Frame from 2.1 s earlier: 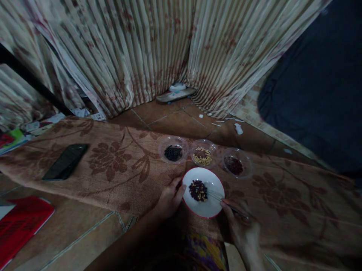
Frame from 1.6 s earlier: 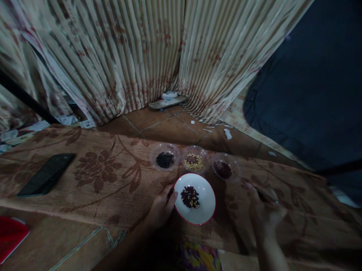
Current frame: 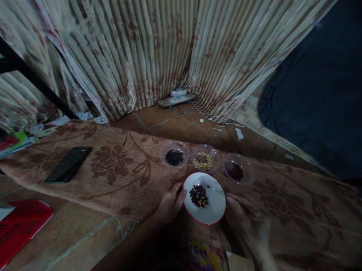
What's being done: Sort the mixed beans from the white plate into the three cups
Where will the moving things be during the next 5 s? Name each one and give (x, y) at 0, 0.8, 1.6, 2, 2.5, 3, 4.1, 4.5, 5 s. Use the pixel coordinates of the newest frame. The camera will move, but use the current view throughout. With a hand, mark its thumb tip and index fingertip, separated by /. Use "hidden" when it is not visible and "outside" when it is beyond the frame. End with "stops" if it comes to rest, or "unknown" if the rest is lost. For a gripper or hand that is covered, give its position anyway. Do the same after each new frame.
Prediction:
metal tweezers: (233, 198) (237, 199) (230, 211) stops
right hand: (231, 199)/(229, 197) (232, 200)/(231, 195) (227, 211)/(225, 208) (227, 210)/(225, 207) (227, 211)/(225, 209) (229, 215)/(226, 211) stops

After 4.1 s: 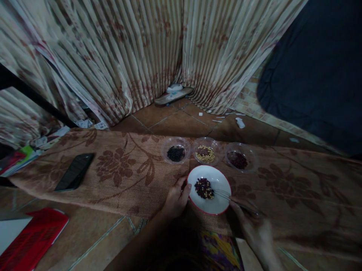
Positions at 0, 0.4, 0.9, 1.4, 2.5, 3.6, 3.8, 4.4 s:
metal tweezers: (234, 202) (236, 200) (235, 200) (235, 203) (234, 205) (231, 176) (198, 153) (239, 198)
right hand: (232, 204)/(230, 201) (234, 202)/(231, 201) (233, 204)/(231, 201) (233, 205)/(231, 202) (231, 206)/(229, 203) (224, 176)/(223, 173) (199, 155)/(197, 154) (236, 200)/(237, 197)

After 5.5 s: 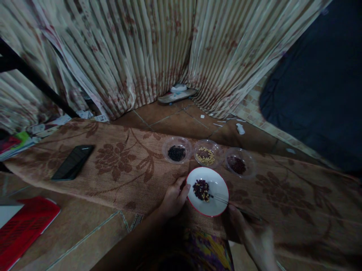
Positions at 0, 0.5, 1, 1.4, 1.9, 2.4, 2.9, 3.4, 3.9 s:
metal tweezers: (234, 206) (201, 156) (240, 199) (233, 209) (230, 207) (236, 200) (251, 182) (233, 210) (230, 209)
right hand: (231, 208)/(230, 205) (201, 157)/(200, 155) (234, 199)/(235, 197) (229, 210)/(227, 207) (227, 208)/(225, 205) (235, 202)/(233, 198) (241, 179)/(240, 177) (233, 212)/(232, 210) (227, 210)/(226, 208)

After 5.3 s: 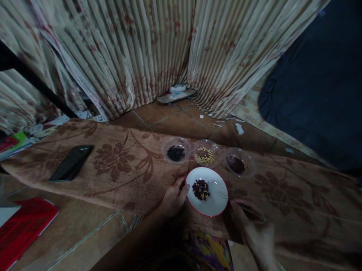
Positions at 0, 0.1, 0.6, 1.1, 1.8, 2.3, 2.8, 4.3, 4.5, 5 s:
metal tweezers: (236, 205) (237, 205) (228, 203) (228, 204) (225, 202) (225, 202) hidden (230, 203) stops

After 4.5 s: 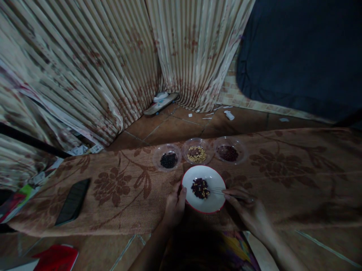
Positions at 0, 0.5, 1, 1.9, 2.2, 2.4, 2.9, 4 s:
metal tweezers: (228, 195) (228, 195) (228, 194) (228, 195) (228, 195) (228, 195) (252, 181) (228, 191)
right hand: (226, 195)/(223, 193) (225, 196)/(222, 193) (225, 196)/(221, 193) (225, 196)/(221, 194) (225, 196)/(221, 194) (224, 196)/(221, 194) (243, 180)/(240, 177) (225, 193)/(224, 192)

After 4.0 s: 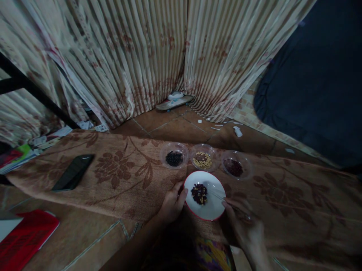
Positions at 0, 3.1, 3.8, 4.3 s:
metal tweezers: (228, 203) hidden (221, 195) (220, 195)

